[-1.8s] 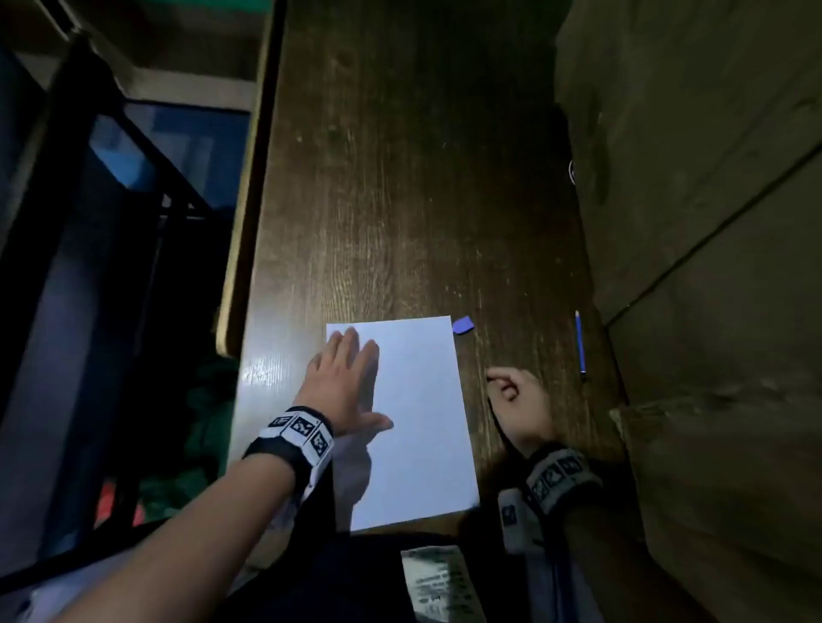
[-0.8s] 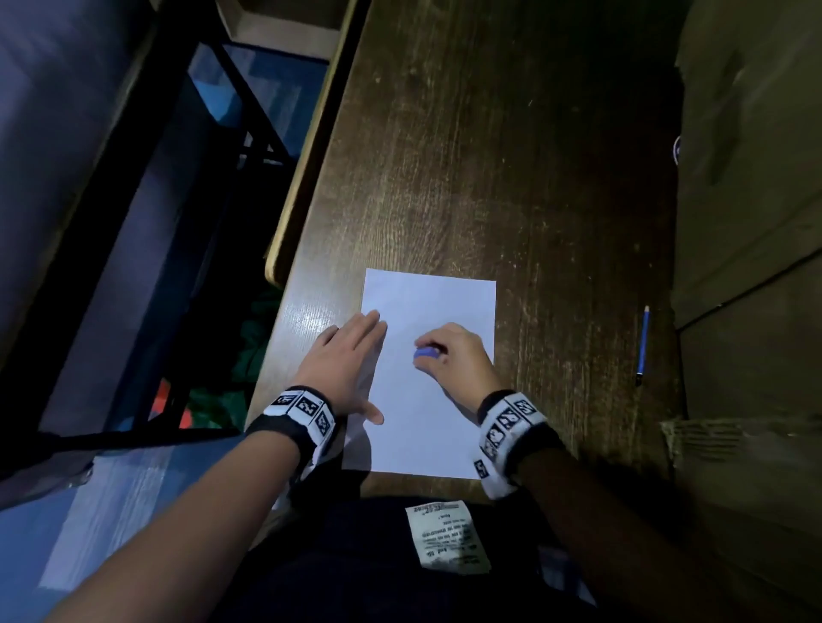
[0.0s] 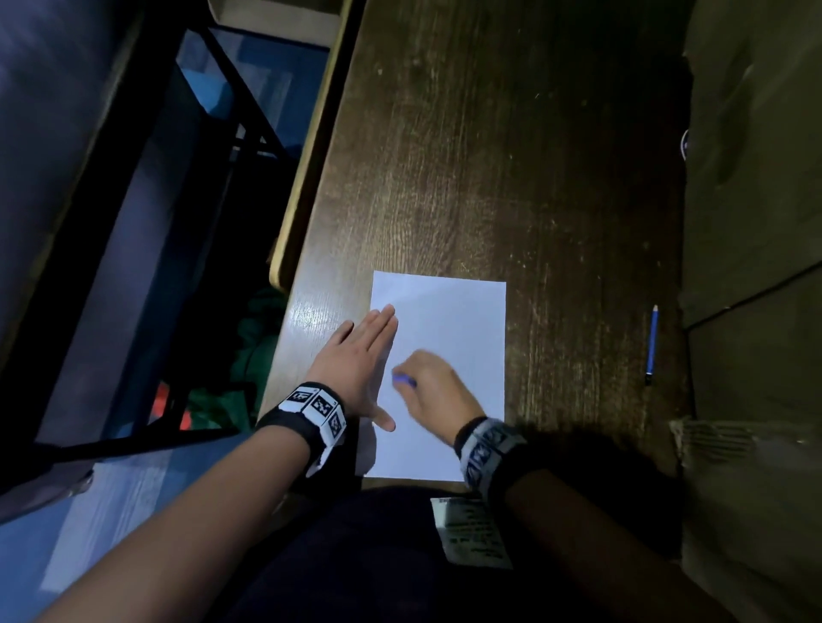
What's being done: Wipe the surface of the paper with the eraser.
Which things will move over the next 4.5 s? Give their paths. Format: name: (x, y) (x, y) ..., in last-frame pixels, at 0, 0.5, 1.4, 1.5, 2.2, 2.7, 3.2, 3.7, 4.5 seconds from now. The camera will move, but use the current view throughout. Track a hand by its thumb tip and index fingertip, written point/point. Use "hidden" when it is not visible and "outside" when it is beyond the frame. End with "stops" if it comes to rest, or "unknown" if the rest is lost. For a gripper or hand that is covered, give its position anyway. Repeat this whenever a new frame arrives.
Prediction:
purple eraser: (403, 380) (399, 369) (419, 316) (410, 341) (428, 312) (406, 360) (408, 378) (438, 317) (433, 321)
right hand: (397, 380)/(396, 382) (397, 369)/(396, 375) (416, 314)/(413, 314) (408, 341)/(407, 345) (424, 311)/(422, 309) (401, 361)/(401, 366) (402, 379)/(405, 386) (436, 312)/(434, 313) (427, 319)/(425, 316)

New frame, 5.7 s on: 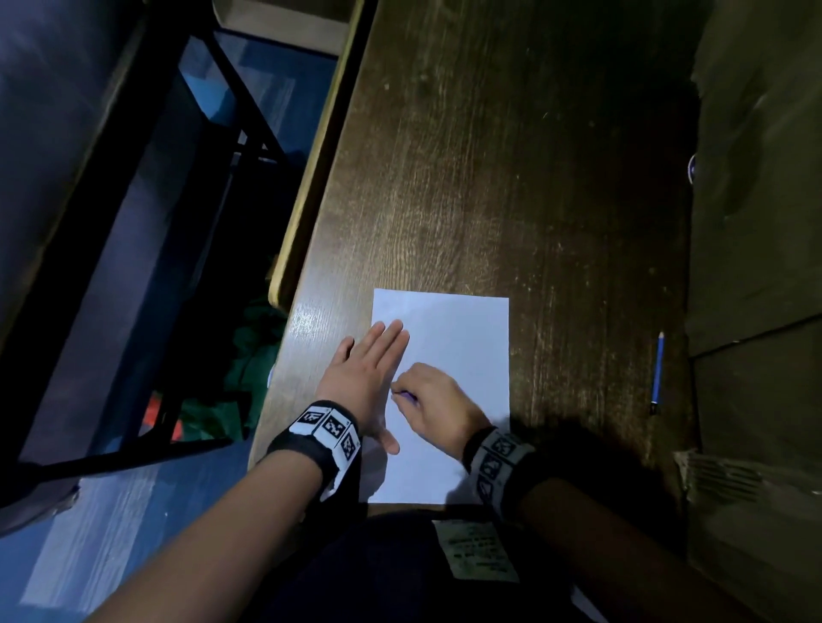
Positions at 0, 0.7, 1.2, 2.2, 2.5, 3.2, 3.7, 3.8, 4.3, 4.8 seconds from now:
purple eraser: (405, 396) (409, 389) (441, 341) (441, 367) (406, 433) (460, 403) (387, 405) (392, 382) (415, 344) (389, 417)
left hand: (401, 449)/(400, 329) (400, 449)/(399, 327) (399, 450)/(400, 327) (399, 449)/(402, 328) (407, 445)/(390, 334) (390, 417)/(377, 335) (391, 445)/(377, 332) stops
right hand: (401, 395)/(401, 400) (399, 388)/(400, 390) (435, 335)/(433, 336) (429, 366)/(428, 369) (399, 433)/(399, 433) (457, 410)/(456, 393) (387, 410)/(387, 414) (390, 384)/(393, 392) (413, 343)/(410, 344) (387, 422)/(390, 430)

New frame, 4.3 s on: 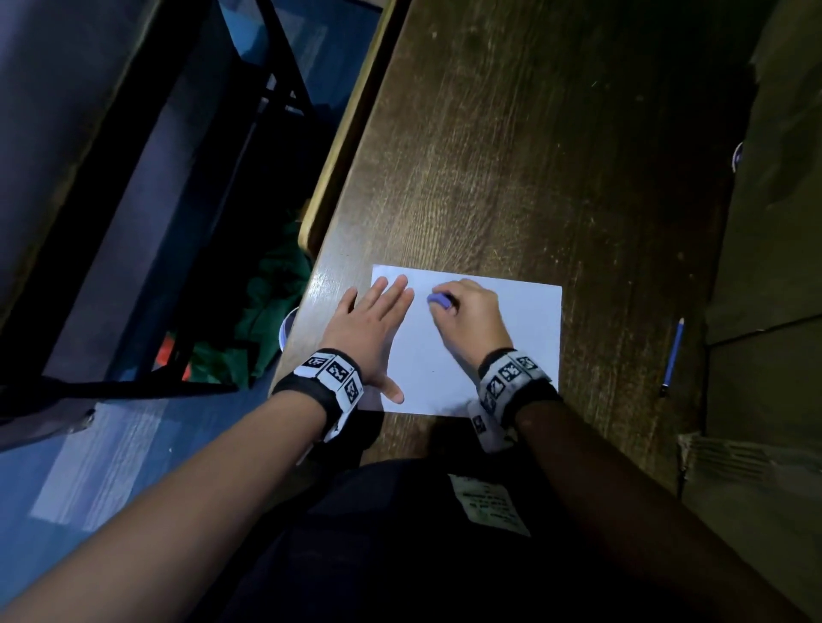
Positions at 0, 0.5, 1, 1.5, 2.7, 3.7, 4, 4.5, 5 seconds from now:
purple eraser: (439, 301) (407, 367) (425, 326) (439, 309) (428, 352) (439, 328) (454, 323) (415, 366) (462, 309)
right hand: (438, 300)/(435, 300) (406, 373)/(408, 380) (422, 327)/(420, 334) (437, 311)/(432, 309) (429, 351)/(423, 352) (436, 330)/(431, 331) (453, 322)/(448, 320) (413, 367)/(414, 373) (462, 307)/(459, 304)

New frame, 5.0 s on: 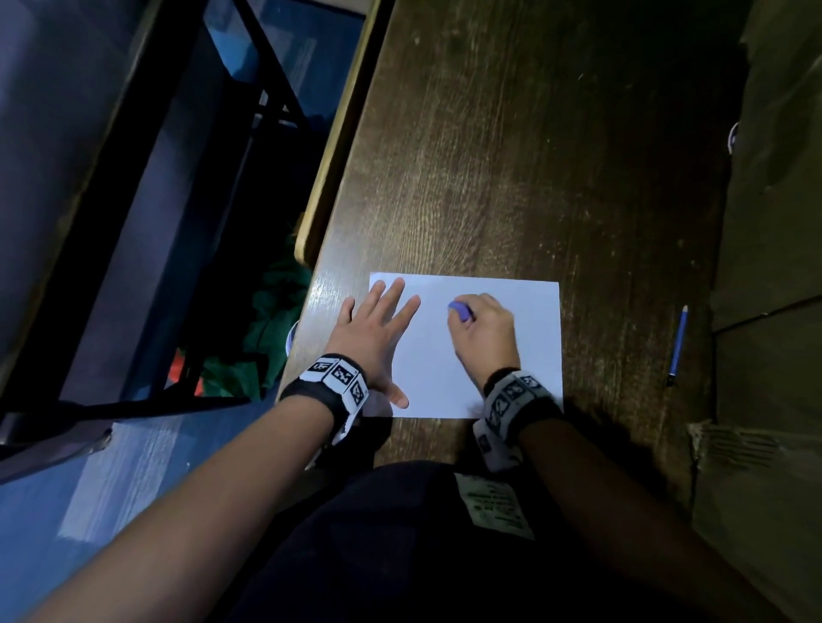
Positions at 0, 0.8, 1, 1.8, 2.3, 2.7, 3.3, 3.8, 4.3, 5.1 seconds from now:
purple eraser: (460, 311) (415, 356) (459, 308) (431, 323) (416, 330) (443, 295) (402, 358) (472, 317) (451, 343) (418, 374)
white sheet of paper: (462, 346) (462, 346) (462, 346) (462, 346) (462, 346) (462, 346) (462, 346) (487, 341) (469, 361) (469, 361)
left hand: (405, 404)/(412, 297) (405, 405)/(411, 295) (405, 404)/(411, 295) (405, 405)/(403, 292) (407, 405)/(399, 289) (410, 403)/(400, 288) (410, 402)/(398, 288) (417, 425)/(415, 383) (402, 411)/(424, 300) (408, 414)/(425, 297)
right hand: (460, 310)/(457, 307) (410, 358)/(409, 360) (455, 308)/(452, 303) (427, 326)/(424, 326) (410, 334)/(410, 341) (438, 297)/(434, 297) (399, 357)/(398, 365) (466, 319)/(464, 314) (446, 342)/(444, 339) (414, 375)/(407, 376)

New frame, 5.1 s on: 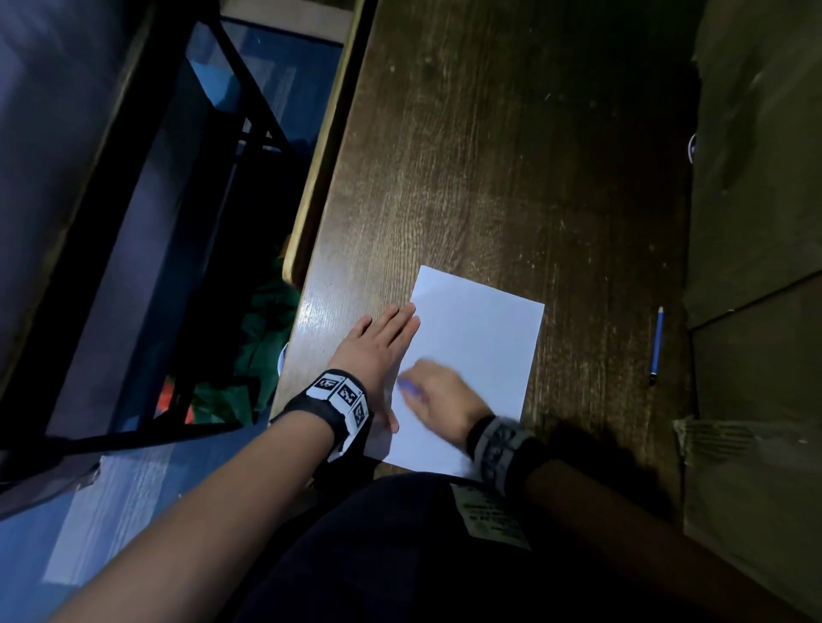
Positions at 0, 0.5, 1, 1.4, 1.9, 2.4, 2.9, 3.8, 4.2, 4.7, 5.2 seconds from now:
purple eraser: (408, 387) (422, 362) (442, 335) (429, 352) (406, 401) (451, 326) (413, 381) (444, 341) (462, 324) (433, 349) (425, 369)
right hand: (405, 388)/(398, 388) (418, 365)/(415, 368) (438, 335)/(436, 332) (426, 353)/(423, 353) (402, 403)/(400, 408) (446, 327)/(444, 323) (409, 386)/(409, 391) (436, 344)/(433, 341) (459, 326)/(455, 324) (428, 351)/(424, 353) (421, 368)/(416, 366)

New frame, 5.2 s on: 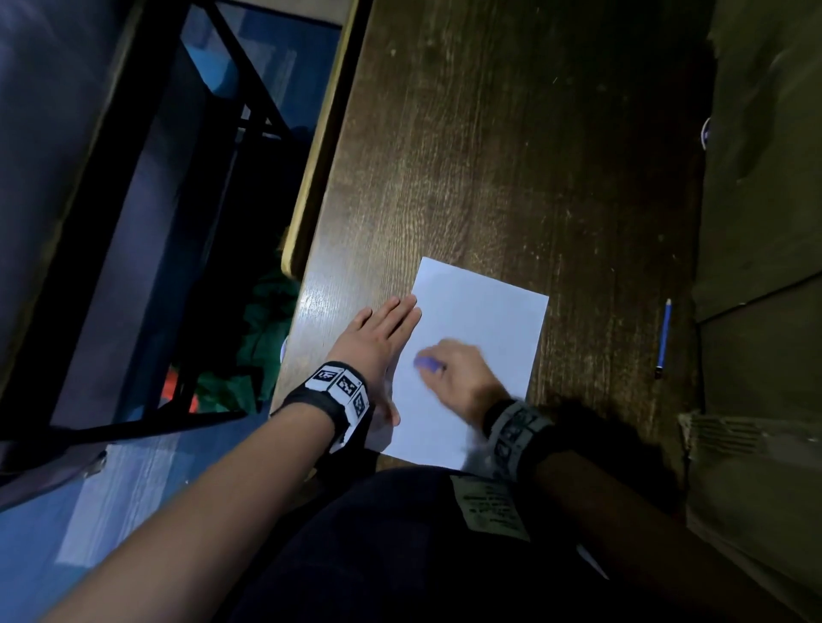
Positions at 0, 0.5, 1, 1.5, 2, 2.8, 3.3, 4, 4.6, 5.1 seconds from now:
purple eraser: (426, 364) (451, 368) (448, 330) (432, 311) (403, 353) (396, 376) (412, 345) (403, 359) (432, 303) (399, 372)
white sheet of paper: (460, 365) (460, 365) (457, 344) (447, 345) stops
left hand: (401, 420)/(413, 304) (403, 420)/(412, 305) (411, 384)/(409, 356) (408, 394)/(394, 296) (408, 392)/(394, 293) (402, 388)/(392, 292) (410, 397)/(393, 293) stops
right hand: (422, 363)/(417, 360) (446, 369)/(445, 366) (451, 333)/(443, 332) (427, 309)/(427, 305) (399, 355)/(401, 363) (393, 378)/(398, 381) (408, 344)/(409, 352) (400, 364)/(402, 367) (431, 303)/(428, 305) (395, 376)/(400, 383)

